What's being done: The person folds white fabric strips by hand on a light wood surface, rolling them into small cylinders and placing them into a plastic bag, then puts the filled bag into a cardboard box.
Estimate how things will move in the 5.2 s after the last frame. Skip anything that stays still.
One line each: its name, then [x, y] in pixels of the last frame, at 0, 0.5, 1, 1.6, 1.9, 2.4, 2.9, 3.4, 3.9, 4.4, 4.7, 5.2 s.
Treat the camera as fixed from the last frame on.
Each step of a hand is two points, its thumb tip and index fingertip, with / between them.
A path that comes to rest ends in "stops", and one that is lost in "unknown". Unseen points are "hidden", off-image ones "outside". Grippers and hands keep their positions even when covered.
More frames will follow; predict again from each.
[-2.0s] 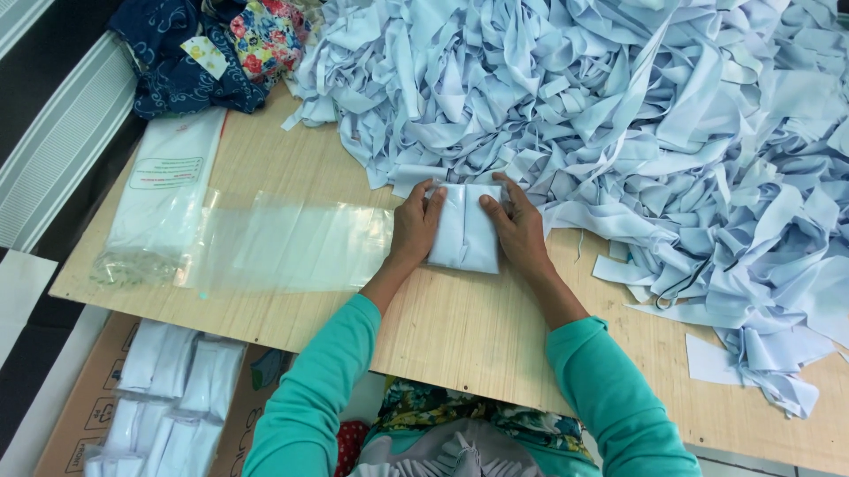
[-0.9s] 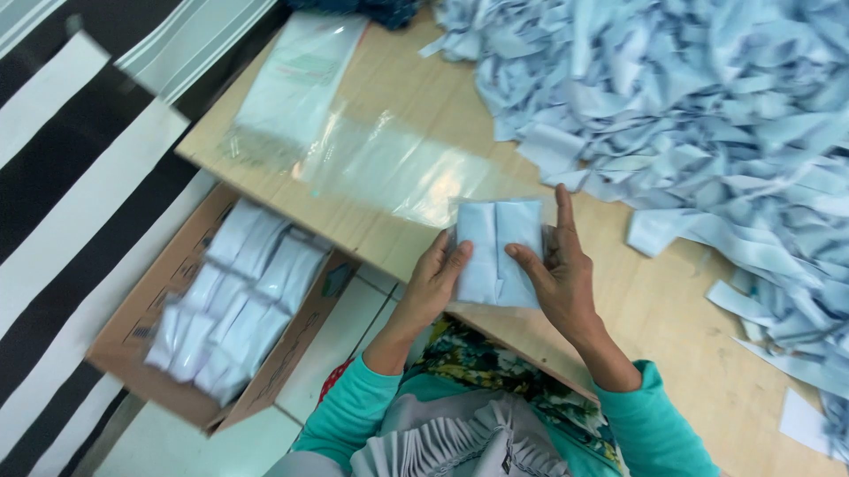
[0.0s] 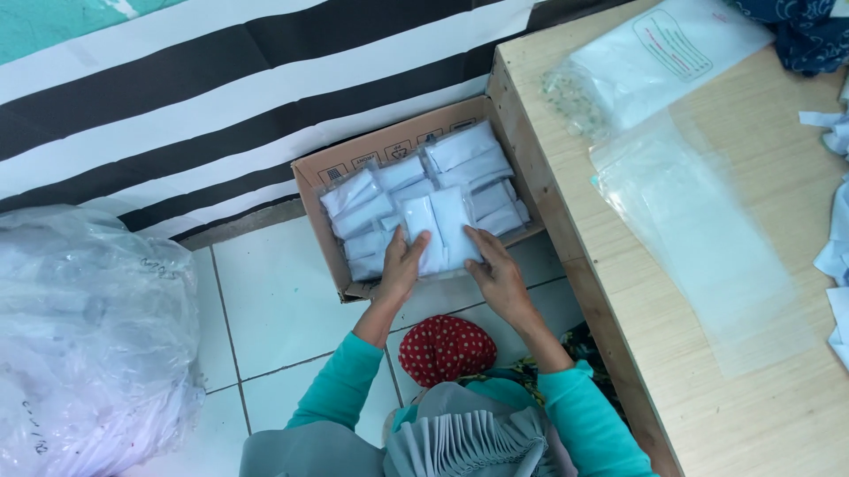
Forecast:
plastic bag filled with rolled white fabric: [439, 231] [392, 200] [391, 181] [406, 196] [459, 251] [459, 251] hidden hidden hidden hidden hidden hidden
left hand: [437, 223]/[415, 217] [388, 210]/[360, 199] [415, 213]/[406, 192] [420, 215]/[411, 194] [481, 235]/[479, 217] outside outside outside outside outside outside outside
right hand: [469, 263]/[466, 226] [431, 230]/[418, 209] [440, 230]/[417, 207] [472, 246]/[458, 228] [613, 326]/[604, 306] outside outside outside outside outside outside outside

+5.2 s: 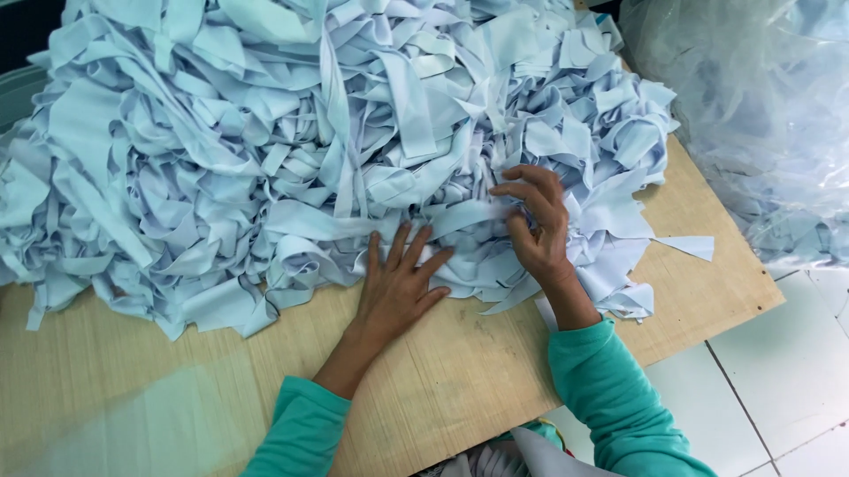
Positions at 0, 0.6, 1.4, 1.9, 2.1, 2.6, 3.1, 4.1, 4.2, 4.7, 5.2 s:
white fabric strip with dark line: hidden hidden hidden hidden hidden hidden [408, 290] [419, 316] [402, 342] [383, 445] [370, 460]
left hand: [450, 284]/[452, 249] [450, 275]/[458, 241] [411, 266]/[388, 219] [442, 292]/[428, 247] [412, 263]/[418, 238] [368, 252]/[390, 238] [370, 253]/[393, 239] [387, 316]/[390, 323] [373, 335]/[382, 332] [338, 459]/[334, 453] outside/[310, 457]
right hand: [515, 216]/[493, 192] [450, 243]/[437, 245] [539, 200]/[526, 182] [429, 277]/[411, 259] [457, 247]/[433, 245] [542, 169]/[543, 165] [398, 338]/[387, 337] [447, 298]/[452, 283] [449, 343]/[439, 315] [486, 404]/[478, 417] [445, 389]/[431, 376]

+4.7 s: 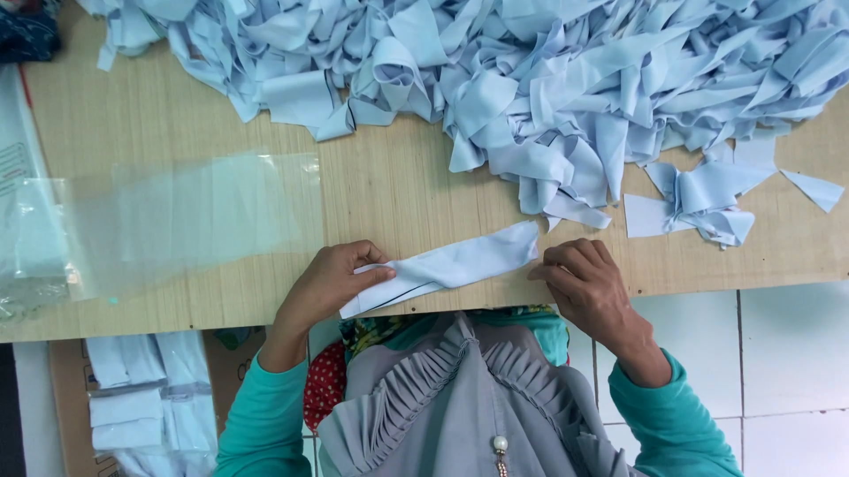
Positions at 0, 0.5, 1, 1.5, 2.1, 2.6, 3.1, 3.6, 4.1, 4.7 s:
white fabric strip with dark line: [444, 266] [430, 276] [446, 288] [454, 282] [449, 272] [463, 272] [468, 270] [465, 271] [485, 271] [485, 271]
wide white fabric scrap: hidden hidden hidden hidden hidden hidden hidden hidden [629, 176] [680, 154]
left hand: [395, 268]/[387, 265] [362, 287]/[363, 263] [373, 272]/[373, 270] [371, 259]/[370, 263] [355, 243]/[357, 249] [392, 266]/[389, 259] [409, 269]/[406, 262] [409, 269]/[406, 262] [484, 241]/[481, 231] [637, 176]/[667, 138]
right hand: [545, 268]/[535, 276] [512, 242]/[503, 224] [531, 284]/[534, 280] [540, 263]/[537, 258] [530, 243]/[537, 240] [549, 278]/[571, 287] [559, 279]/[570, 274] [551, 273]/[546, 266] [601, 165]/[608, 159] [735, 143]/[718, 136]

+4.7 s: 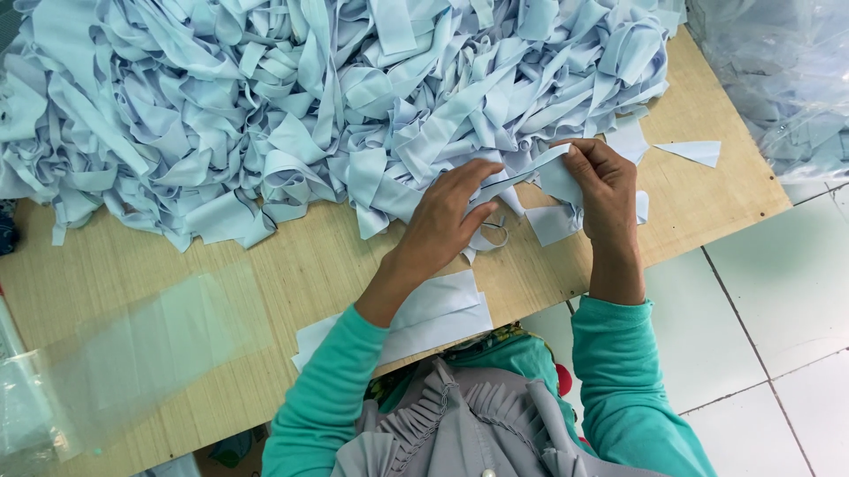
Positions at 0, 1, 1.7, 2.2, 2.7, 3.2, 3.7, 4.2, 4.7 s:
wide white fabric scrap: [537, 167] [527, 143] [555, 190] [592, 163] [607, 126] [601, 105] stops
white fabric strip with tapered flap: hidden hidden hidden hidden hidden [588, 171] [566, 164] [488, 204] [383, 318]
left hand: [494, 200]/[502, 164] [451, 114]/[441, 78] [481, 190]/[473, 153] [461, 140]/[467, 137] [457, 160]/[473, 161] [478, 166]/[491, 163] [585, 190]/[564, 94] [458, 198]/[476, 185] [321, 330]/[331, 322]
right hand: [572, 146]/[560, 143] [559, 138]/[575, 129] [633, 168]/[607, 173] [682, 134]/[649, 143] [665, 131]/[679, 84] [604, 160]/[592, 154] [571, 146]/[578, 136] [501, 214]/[500, 206] [438, 295]/[430, 301]

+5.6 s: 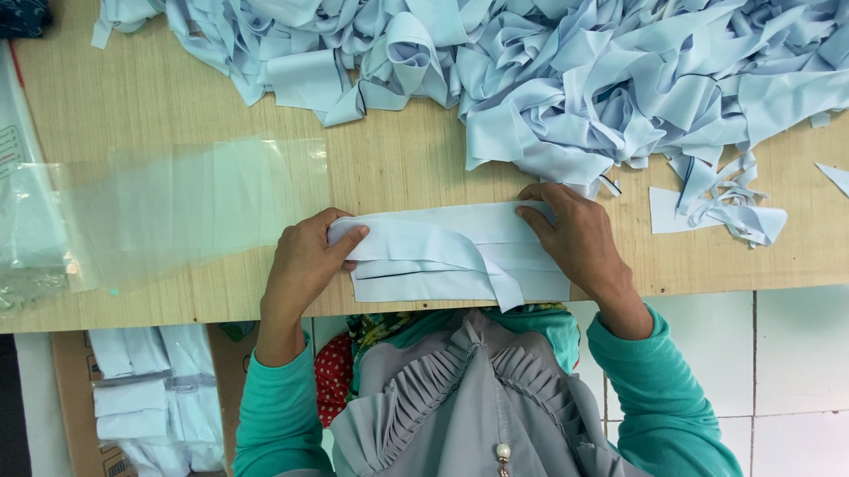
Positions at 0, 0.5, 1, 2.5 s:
left hand: [364, 229]/[358, 231] [344, 225]/[339, 226] [363, 240]/[371, 211] [430, 254]/[437, 196]
right hand: [528, 209]/[524, 196] [472, 267]/[491, 251] [483, 263]/[482, 262] [489, 235]/[472, 206]

